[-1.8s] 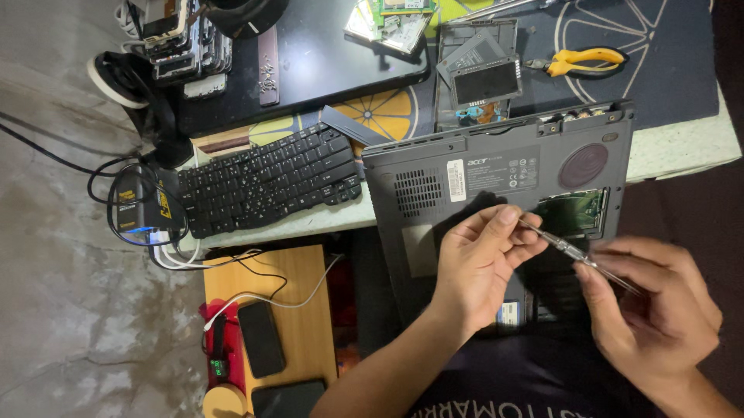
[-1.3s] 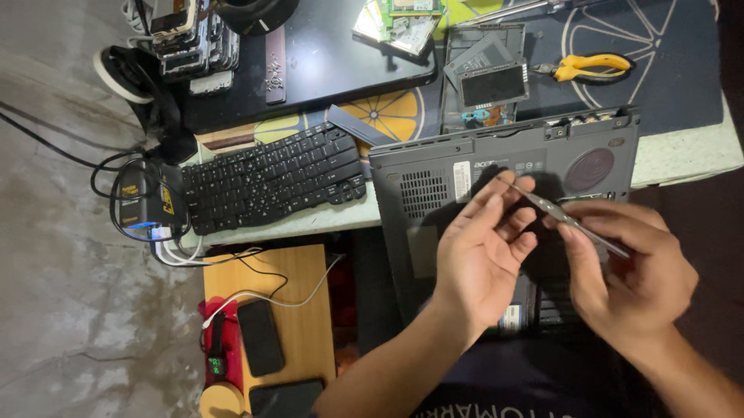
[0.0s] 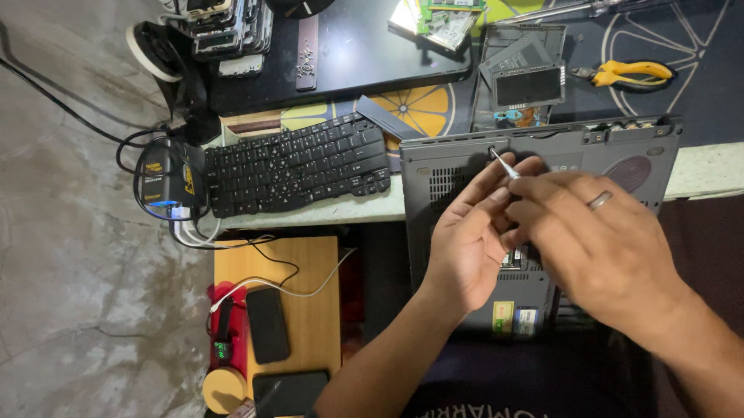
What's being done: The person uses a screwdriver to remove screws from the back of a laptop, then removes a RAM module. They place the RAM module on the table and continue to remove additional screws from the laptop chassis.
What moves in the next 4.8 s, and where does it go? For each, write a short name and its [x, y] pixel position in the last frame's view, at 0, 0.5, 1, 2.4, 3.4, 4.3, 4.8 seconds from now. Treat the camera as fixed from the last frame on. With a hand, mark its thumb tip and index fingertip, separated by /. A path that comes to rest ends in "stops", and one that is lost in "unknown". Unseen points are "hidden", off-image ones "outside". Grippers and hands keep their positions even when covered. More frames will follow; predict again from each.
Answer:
silver precision screwdriver with red cap: [516, 176] [517, 171] [514, 161] hidden hidden hidden hidden
left hand: [498, 191]/[512, 156] [511, 195]/[513, 163] [492, 162]/[475, 132] [514, 180]/[497, 119] [538, 183]/[497, 112] [518, 173]/[492, 115] [508, 167]/[500, 115]
right hand: [537, 225]/[520, 195] [537, 210]/[529, 177] [527, 182]/[561, 182] [528, 183]/[576, 189] [522, 191]/[560, 181] [525, 187]/[558, 188] [522, 190]/[549, 189]

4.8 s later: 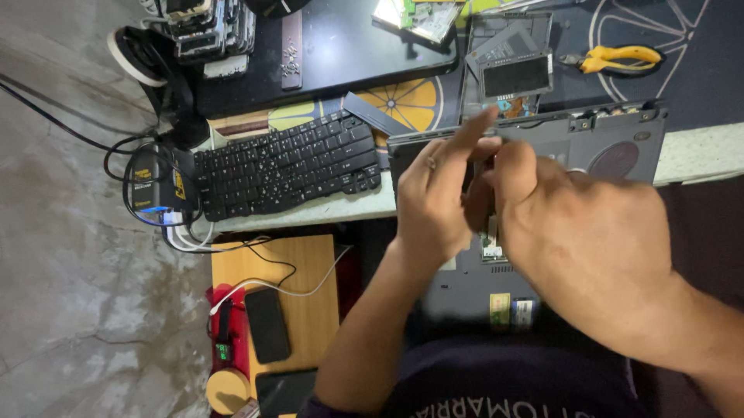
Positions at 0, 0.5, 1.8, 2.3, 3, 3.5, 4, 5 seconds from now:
silver precision screwdriver with red cap: hidden [498, 162] [582, 133] stops
left hand: [495, 161]/[483, 109] [486, 161]/[487, 113] [271, 70]/[266, 64] [283, 53]/[279, 56] [279, 55]/[274, 63] [280, 58]/[275, 62] [292, 60]/[285, 64] [275, 48]/[276, 52]
right hand: [509, 183]/[536, 182] [505, 187]/[542, 189] [593, 142]/[608, 139] stops

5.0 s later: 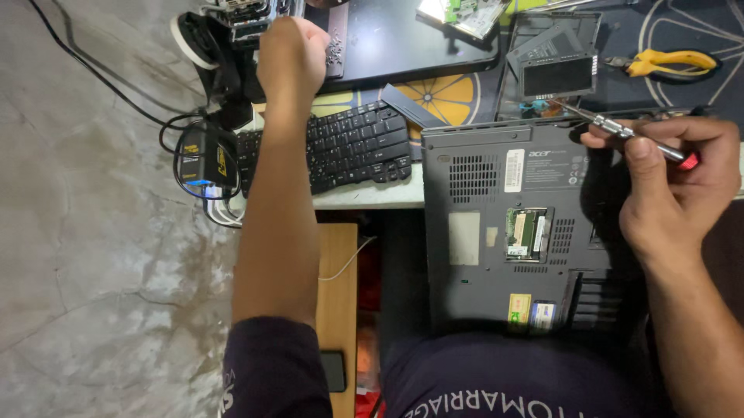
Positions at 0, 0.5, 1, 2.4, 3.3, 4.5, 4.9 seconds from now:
silver precision screwdriver with red cap: [628, 135] [627, 135] [627, 134] [650, 146] [681, 192] [732, 238] [704, 276]
tiny metal screw: hidden hidden hidden [547, 119] [584, 167] [634, 209] [618, 227]
left hand: [322, 35]/[322, 39] [333, 46]/[326, 51] [331, 42]/[317, 36] [533, 135]/[541, 120] [593, 181]/[580, 172] [621, 215]/[620, 207] [603, 216]/[618, 219]
right hand: [636, 136]/[657, 137] [638, 138]/[659, 137] [637, 136]/[658, 136] [668, 148]/[679, 148] [700, 201]/[703, 190] outside/[737, 256] [701, 284]/[673, 276]

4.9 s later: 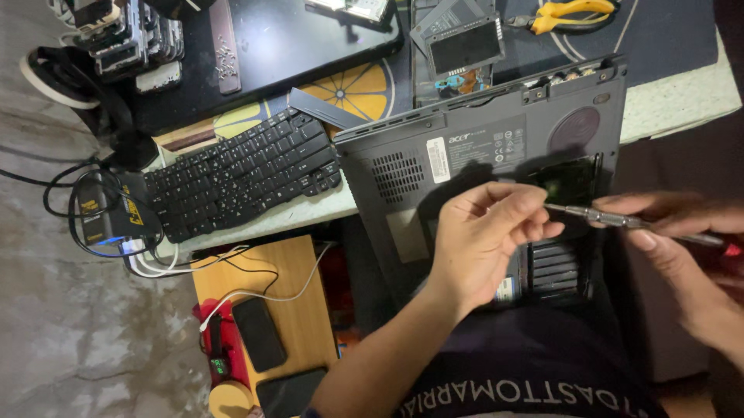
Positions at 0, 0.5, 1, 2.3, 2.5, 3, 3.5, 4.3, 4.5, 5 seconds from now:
silver precision screwdriver with red cap: [639, 224] [610, 246] [579, 241] [570, 228] [574, 228] [577, 224] [571, 217] [575, 224] [580, 226] [574, 231]
tiny metal screw: [544, 204] [551, 208] [531, 193] hidden hidden hidden hidden hidden hidden hidden
left hand: [528, 196]/[543, 196] [538, 205]/[563, 204] [521, 215]/[555, 189] [518, 210]/[552, 195] [521, 210]/[553, 195] [526, 208]/[555, 197] [530, 199]/[556, 203] [542, 206]/[569, 214] [543, 209]/[570, 220] [539, 204]/[564, 210]
right hand: [637, 233]/[612, 229] [614, 266]/[616, 258] [576, 253]/[591, 247] [567, 239]/[607, 252] [572, 241]/[617, 264] [573, 234]/[615, 252] [566, 231]/[609, 254] [570, 233]/[611, 244] [571, 239]/[613, 246] [569, 242]/[606, 247]

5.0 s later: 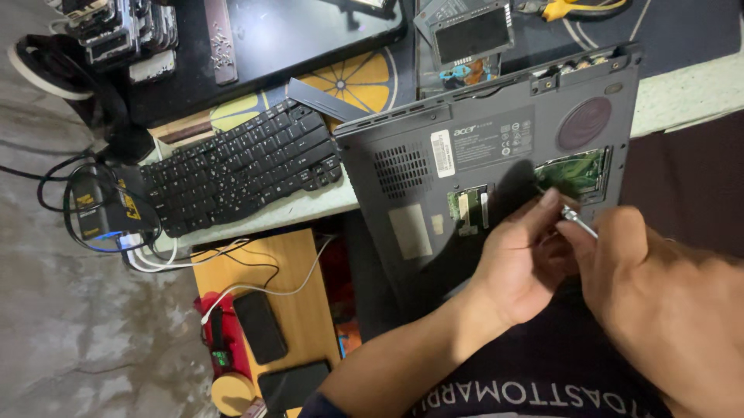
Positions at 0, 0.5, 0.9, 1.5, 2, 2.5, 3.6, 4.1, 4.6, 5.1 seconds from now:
silver precision screwdriver with red cap: [582, 224] [591, 223] [592, 222] [577, 219] [595, 225] [535, 132] [505, 132] [505, 136] [492, 139] [510, 108]
left hand: [545, 195]/[571, 201] [558, 199]/[581, 203] [558, 199]/[579, 207] [553, 191]/[577, 203] [561, 198]/[578, 220] [444, 228]/[440, 218] unknown
right hand: [577, 235]/[616, 241] [575, 225]/[617, 236] [578, 229]/[626, 248] [572, 235]/[606, 233] [572, 222]/[584, 209] [545, 132]/[534, 131] [516, 136]/[519, 127] [517, 139]/[517, 125] [505, 144]/[495, 131] [511, 123]/[510, 106]

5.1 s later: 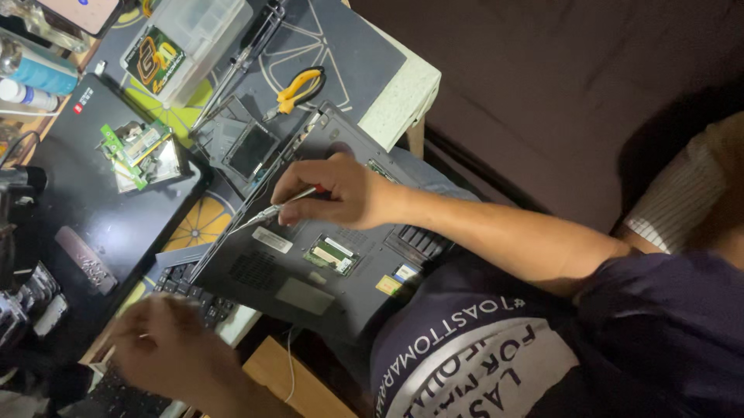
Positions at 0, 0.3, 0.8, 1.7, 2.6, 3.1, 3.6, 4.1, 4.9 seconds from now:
silver precision screwdriver with red cap: [279, 209] [298, 249] [355, 273] [361, 283] [391, 253] [407, 209] [416, 186] [413, 177] [404, 169]
tiny metal screw: hidden hidden hidden [336, 277] [370, 239] [393, 186] [400, 166] [379, 167] hidden
left hand: [165, 305]/[155, 306] [243, 285]/[241, 275] [290, 280]/[291, 273] [323, 278]/[324, 269] [359, 242]/[378, 232] [385, 190]/[404, 180] [392, 171]/[410, 163] [402, 184]/[416, 167] [437, 201]/[439, 181]
right hand: [285, 218]/[280, 207] [311, 258]/[308, 242] [359, 280]/[352, 269] [368, 296]/[369, 280] [398, 259]/[400, 253] [420, 219]/[411, 213] [424, 193]/[420, 191] [432, 190]/[420, 183] [419, 184]/[432, 179]

